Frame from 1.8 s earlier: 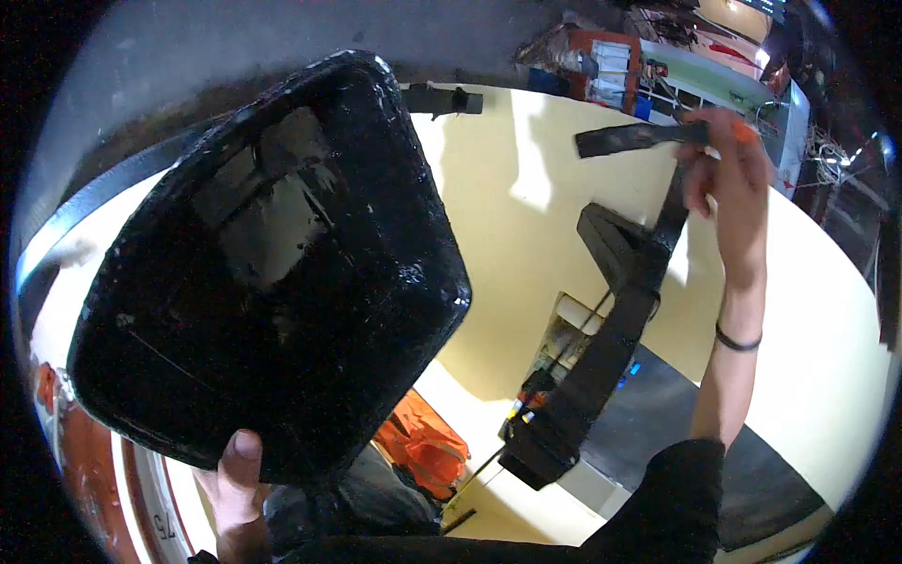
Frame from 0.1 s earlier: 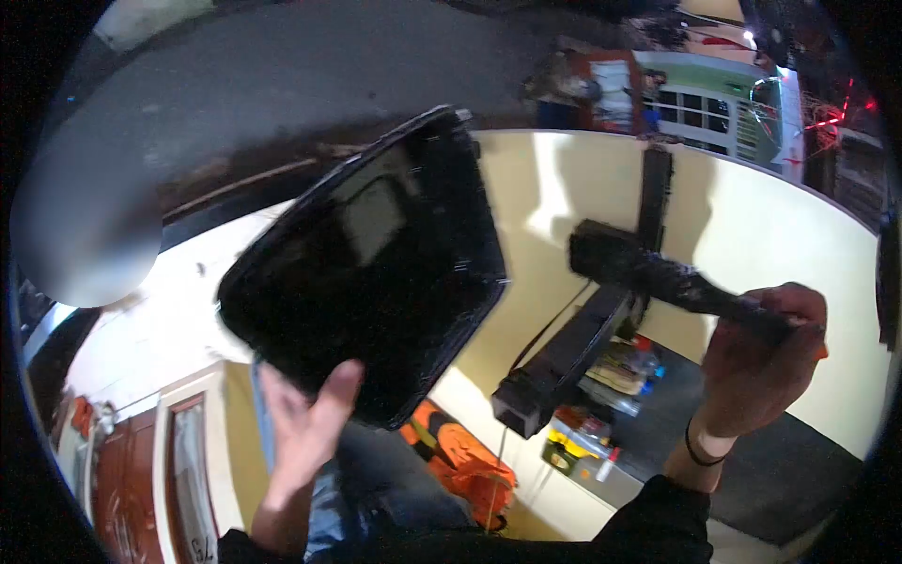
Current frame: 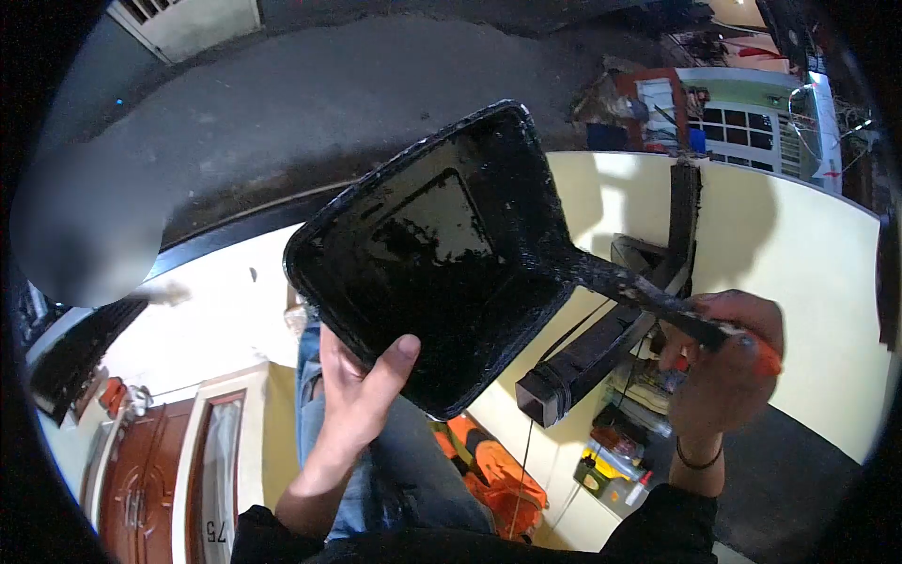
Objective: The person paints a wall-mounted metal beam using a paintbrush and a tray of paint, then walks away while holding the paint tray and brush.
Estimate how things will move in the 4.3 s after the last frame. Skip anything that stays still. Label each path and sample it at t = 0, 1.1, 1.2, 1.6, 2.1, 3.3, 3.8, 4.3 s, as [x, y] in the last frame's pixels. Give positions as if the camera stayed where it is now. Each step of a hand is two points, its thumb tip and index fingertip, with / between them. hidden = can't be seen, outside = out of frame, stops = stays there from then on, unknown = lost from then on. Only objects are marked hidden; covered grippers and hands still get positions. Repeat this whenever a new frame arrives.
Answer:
black plastic paint tray: [430, 254] [407, 220] [416, 215] [441, 231] [410, 239] [363, 236] [407, 241] [408, 252]
paintbrush with orange-tipped handle: [660, 303] [675, 255] [662, 257] [720, 265] [692, 230] [564, 259] [693, 263] [694, 255]
left hand: [410, 339]/[369, 283] [369, 343]/[346, 277] [377, 331]/[353, 269] [412, 327]/[372, 271] [379, 346]/[337, 285] [359, 349]/[342, 301] [387, 357]/[366, 304] [376, 367]/[342, 300]
right hand: [760, 338]/[713, 309] [771, 270]/[724, 252] [764, 263]/[716, 246] [780, 221]/[753, 226] [703, 173]/[701, 199] [603, 259]/[599, 246] [767, 230]/[733, 231] [727, 190]/[714, 220]

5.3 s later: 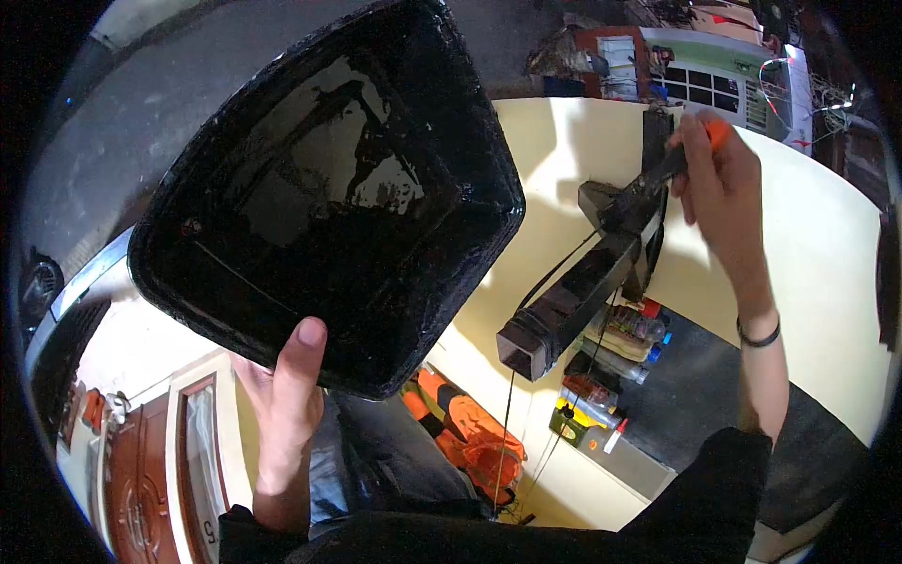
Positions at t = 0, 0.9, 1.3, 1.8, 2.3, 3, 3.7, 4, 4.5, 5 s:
black plastic paint tray: [331, 197] [313, 205] [312, 195] [337, 199] [329, 205] [331, 204] [339, 200] [350, 197] [353, 209] [342, 218]
paintbrush with orange-tipped handle: [660, 173] [619, 180] [663, 196] [645, 206] [670, 225] [677, 194] [655, 202] [684, 205] [743, 267] [712, 182]
left hand: [307, 325]/[273, 260] [298, 329]/[259, 268] [296, 322]/[259, 263] [309, 323]/[275, 261] [306, 334]/[266, 264] [295, 334]/[274, 278] [305, 328]/[263, 265] [307, 319]/[274, 260] [306, 330]/[268, 270] [293, 341]/[261, 287]
right hand: [687, 124]/[676, 147] [642, 111]/[636, 143] [706, 131]/[687, 162] [671, 135]/[658, 174] [703, 147]/[679, 187] [711, 144]/[701, 169] [683, 157]/[678, 178] [721, 167]/[706, 188] [779, 257]/[758, 255] [743, 147]/[726, 169]

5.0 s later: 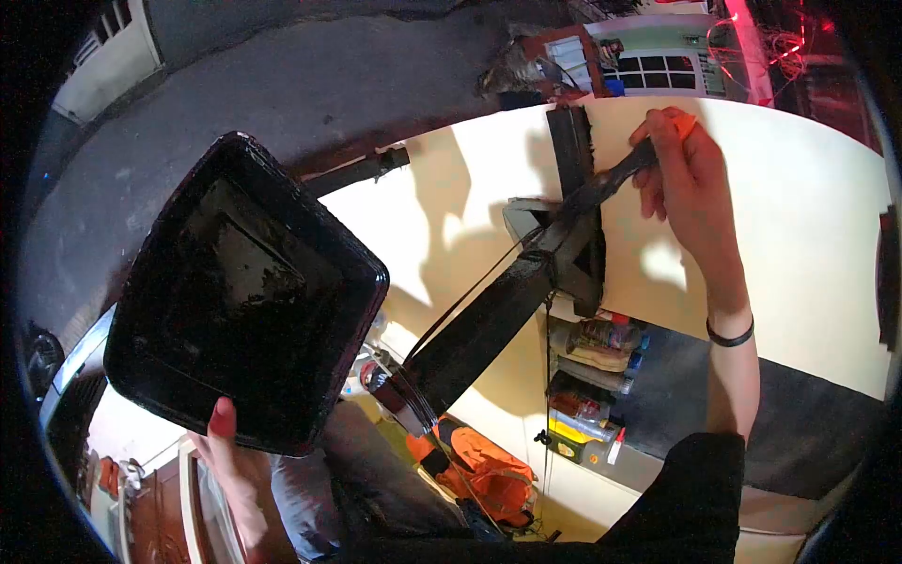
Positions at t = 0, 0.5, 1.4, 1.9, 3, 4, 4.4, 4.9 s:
black plastic paint tray: [244, 296] [245, 298] [237, 305] [229, 311] [236, 337] [201, 364] [204, 361] [219, 365]
paintbrush with orange-tipped handle: [620, 173] [561, 179] [579, 166] [606, 207] [569, 406] [471, 263] [512, 269] [559, 423]
left hand: [213, 406]/[194, 361] [219, 399]/[205, 362] [213, 411]/[203, 378] [203, 419]/[193, 383] [220, 456]/[197, 401] [201, 473]/[183, 425] [195, 470]/[176, 423] [207, 476]/[192, 425]
right hand: [649, 118]/[638, 151] [574, 112]/[578, 150] [600, 108]/[598, 137] [642, 146]/[633, 174] [596, 434]/[583, 408] [474, 169]/[493, 195] [565, 169]/[545, 226] [651, 413]/[613, 392]

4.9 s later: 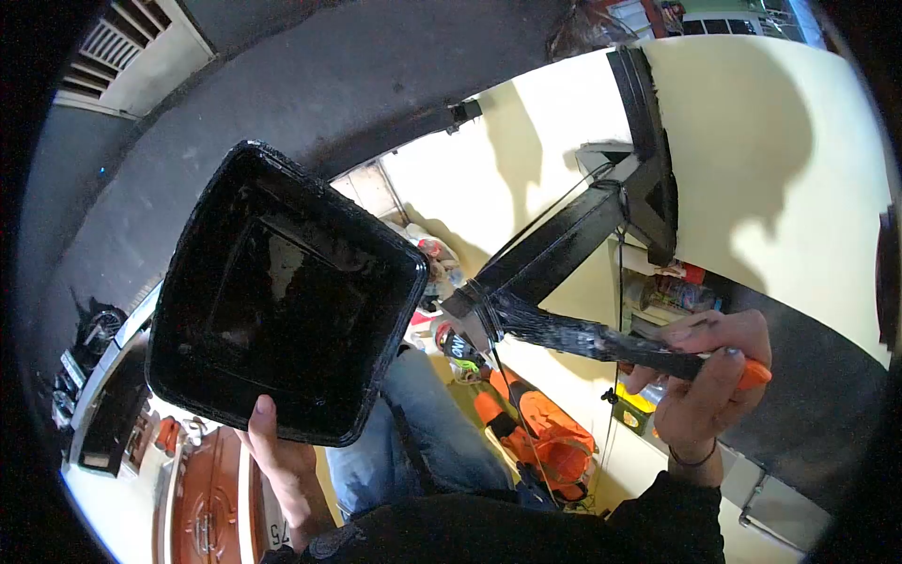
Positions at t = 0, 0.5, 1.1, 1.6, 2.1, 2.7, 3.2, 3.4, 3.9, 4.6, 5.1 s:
black plastic paint tray: [282, 296] [277, 314] [251, 330] [251, 425] [283, 534] [225, 365] [354, 247] [367, 240] [366, 228] [354, 233] [359, 233]
paintbrush with orange-tipped handle: [627, 348] [677, 313] [701, 251] [698, 367] outside [293, 457] [370, 278] [386, 256] [402, 256] [398, 275] [486, 291]
left hand: [253, 404]/[248, 358] [246, 409]/[248, 357] [230, 437]/[238, 380] [258, 520]/[251, 458] outside/[275, 547] [230, 438]/[220, 405] [341, 273]/[329, 248] [355, 262]/[343, 241] [353, 247]/[347, 225] [345, 253]/[339, 228] [347, 252]/[341, 226]
right hand: [726, 339]/[686, 318] [724, 361]/[709, 328] [734, 276]/[723, 259] [711, 392]/[702, 369] outside/[605, 554] [322, 480]/[319, 445] [386, 314]/[393, 290] [402, 285]/[407, 267] [418, 277]/[417, 263] [402, 301]/[414, 287] [484, 296]/[487, 302]

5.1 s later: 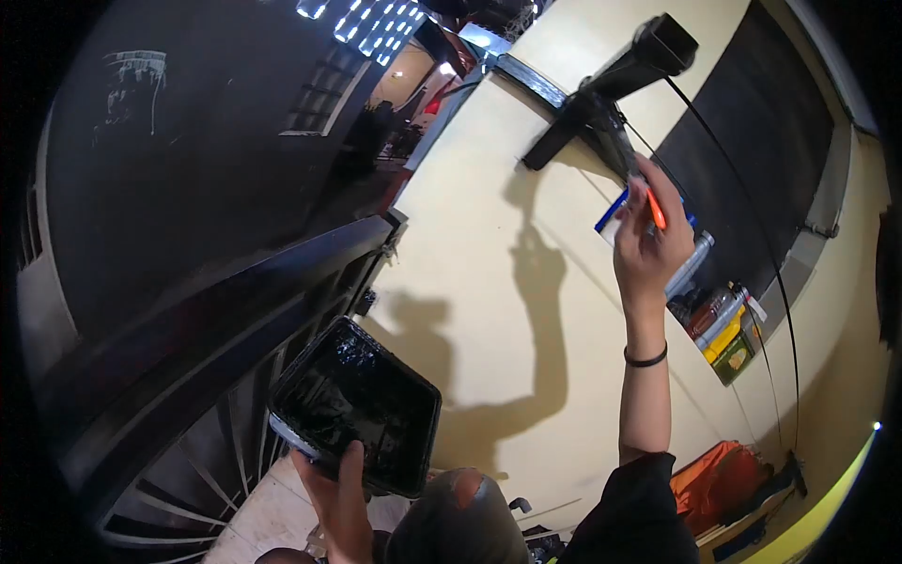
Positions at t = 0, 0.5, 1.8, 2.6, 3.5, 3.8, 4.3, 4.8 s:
paintbrush with orange-tipped handle: [629, 159] [625, 178] [623, 232] [534, 33] outside outside [552, 57] [537, 59]
left hand: [356, 449]/[316, 421] [369, 448]/[325, 422] [364, 447]/[324, 429] [376, 434]/[331, 426] [380, 432]/[343, 426] [377, 430]/[339, 425] stops
right hand: [630, 183]/[640, 164] [623, 197]/[635, 180] [644, 283]/[650, 235] outside outside outside [499, 11]/[504, 11] [494, 25]/[508, 18]

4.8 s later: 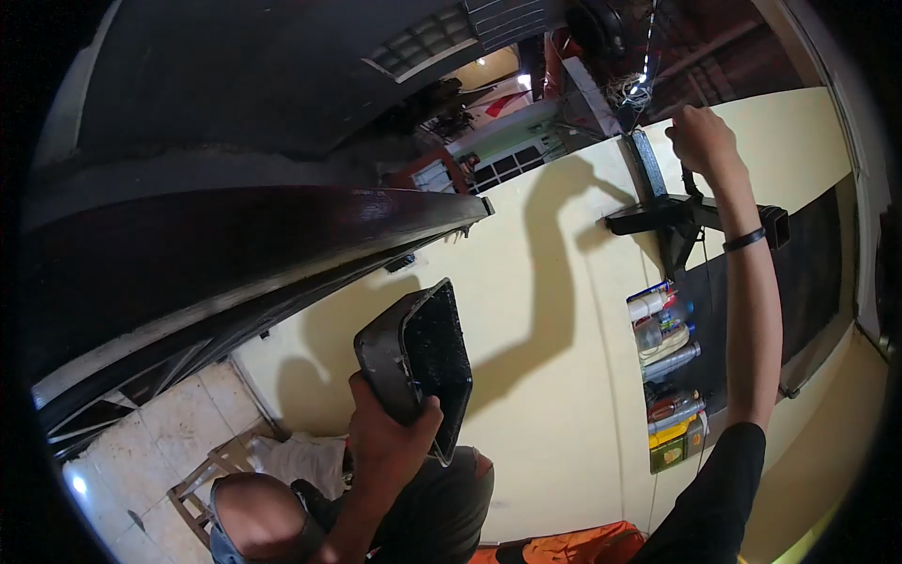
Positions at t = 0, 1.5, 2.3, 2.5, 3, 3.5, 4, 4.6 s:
black plastic paint tray: [417, 367] [431, 380] [432, 382] [428, 389] [406, 412] [397, 406] [410, 400] [422, 384]
paintbrush with orange-tipped handle: [686, 169] [688, 272] [686, 289] [678, 285] [631, 329] [591, 358] [559, 406] [670, 286]
left hand: [433, 403]/[382, 379] [426, 419]/[379, 380] [426, 427]/[389, 386] [422, 439]/[384, 396] [410, 474]/[367, 437] [404, 465]/[355, 434] [406, 450]/[368, 417] [412, 420]/[378, 389]
right hand: [676, 126]/[685, 127] [674, 283]/[690, 274] [679, 299]/[687, 293] [672, 297]/[676, 290] [628, 363]/[628, 346] [619, 371]/[599, 356] [603, 404]/[577, 396] [659, 300]/[669, 293]

